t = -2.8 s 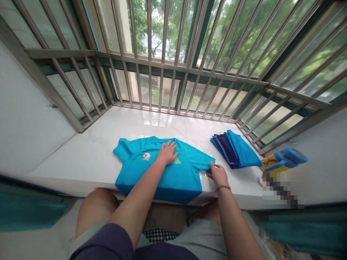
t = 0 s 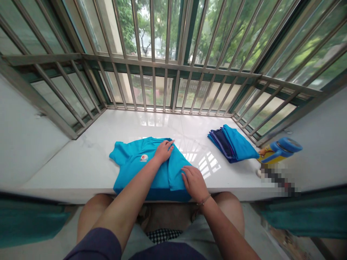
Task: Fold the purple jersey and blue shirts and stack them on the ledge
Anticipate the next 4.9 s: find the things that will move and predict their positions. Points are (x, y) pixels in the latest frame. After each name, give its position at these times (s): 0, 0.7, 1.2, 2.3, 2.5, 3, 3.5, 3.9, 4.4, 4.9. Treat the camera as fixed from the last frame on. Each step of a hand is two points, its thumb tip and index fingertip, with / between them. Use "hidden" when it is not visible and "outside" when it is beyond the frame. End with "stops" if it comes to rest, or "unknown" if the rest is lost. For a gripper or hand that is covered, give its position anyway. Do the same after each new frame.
left hand: (173, 146)/(174, 141) (171, 142)/(170, 136) (124, 145)/(115, 145) (123, 172)/(129, 165) (121, 170)/(128, 166) (120, 173)/(127, 171) (125, 167)/(123, 172) (126, 167)/(122, 172) (149, 138)/(147, 140) (156, 134)/(151, 134)
right hand: (182, 174)/(180, 169) (182, 172)/(186, 161) (182, 172)/(186, 161) (158, 181)/(157, 173) (153, 179)/(152, 177) (151, 187)/(151, 185) (144, 154)/(145, 145) (146, 146)/(147, 138) (173, 140)/(173, 138) (172, 136)/(171, 135)

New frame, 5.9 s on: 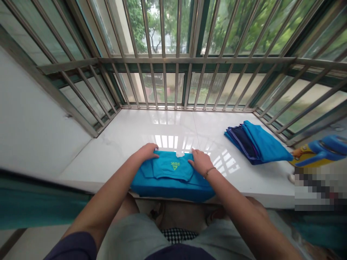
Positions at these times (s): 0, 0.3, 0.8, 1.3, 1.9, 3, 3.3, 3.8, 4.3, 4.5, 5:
turquoise T-shirt with white print: (173, 176) (175, 172) (177, 169) (178, 169) (179, 171) (179, 157) (181, 160) (180, 164) (197, 171) (212, 172) (193, 171)
left hand: (157, 157)/(158, 151) (160, 151)/(158, 146) (154, 147)/(157, 146) (149, 170)/(149, 167) (152, 177)/(149, 167) (152, 137)/(151, 138) (144, 159)/(147, 159) (149, 154)/(151, 152) (161, 166)/(161, 155) (157, 164)/(158, 157) (160, 166)/(162, 163)
right hand: (190, 159)/(191, 152) (194, 152)/(194, 151) (203, 152)/(199, 151) (204, 181)/(200, 175) (208, 181)/(203, 178) (214, 141)/(213, 140) (219, 169)/(215, 167) (211, 167)/(212, 164) (230, 168)/(233, 172) (242, 162)/(245, 162) (167, 191)/(166, 172)

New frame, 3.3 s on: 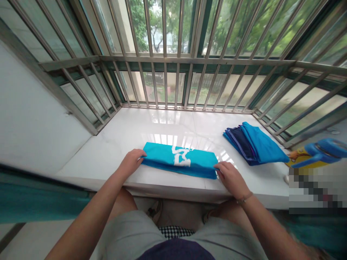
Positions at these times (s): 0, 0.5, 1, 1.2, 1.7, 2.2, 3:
turquoise T-shirt with white print: (180, 160) (179, 163) (196, 171) (210, 171) (191, 170) (186, 171) (318, 147)
left hand: (143, 158)/(146, 157) (148, 152)/(151, 150) (160, 165)/(161, 154) (156, 162)/(157, 156) (159, 165)/(161, 162) (159, 164)/(160, 165) (159, 163)/(159, 165)
right hand: (217, 169)/(213, 167) (209, 167)/(211, 164) (228, 168)/(230, 172) (240, 163)/(243, 162) (165, 189)/(164, 170) (171, 184)/(169, 182) (336, 129)/(341, 132)

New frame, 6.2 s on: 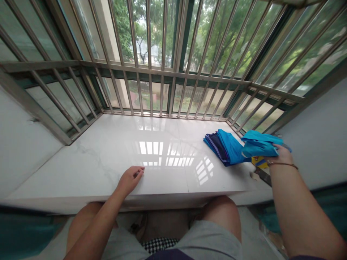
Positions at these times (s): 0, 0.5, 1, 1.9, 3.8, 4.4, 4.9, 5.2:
turquoise T-shirt with white print: (260, 144) hidden hidden (241, 139) (235, 143) (230, 139) stops
left hand: (142, 171)/(142, 174) (142, 171)/(142, 174) (142, 171)/(142, 174) (142, 170)/(142, 174) (169, 177)/(171, 173) (169, 175)/(171, 174) (174, 176)/(172, 166) (174, 175)/(172, 166)

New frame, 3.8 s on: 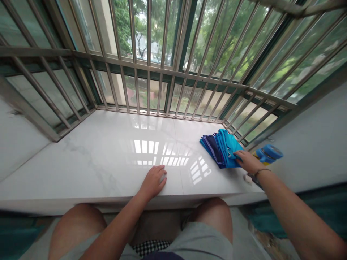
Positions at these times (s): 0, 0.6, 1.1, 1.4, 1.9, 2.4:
turquoise T-shirt with white print: (230, 146) (226, 141) (226, 141) (225, 142) (230, 148) (230, 148)
left hand: (164, 178)/(166, 174) (164, 176)/(166, 175) (169, 177)/(168, 167) (169, 177)/(167, 167) (169, 176)/(167, 166) (165, 175)/(166, 168)
right hand: (236, 157)/(234, 155) (224, 137)/(228, 135) (220, 143)/(226, 144) (217, 144)/(226, 139) (208, 167)/(212, 160) (202, 206)/(204, 193)

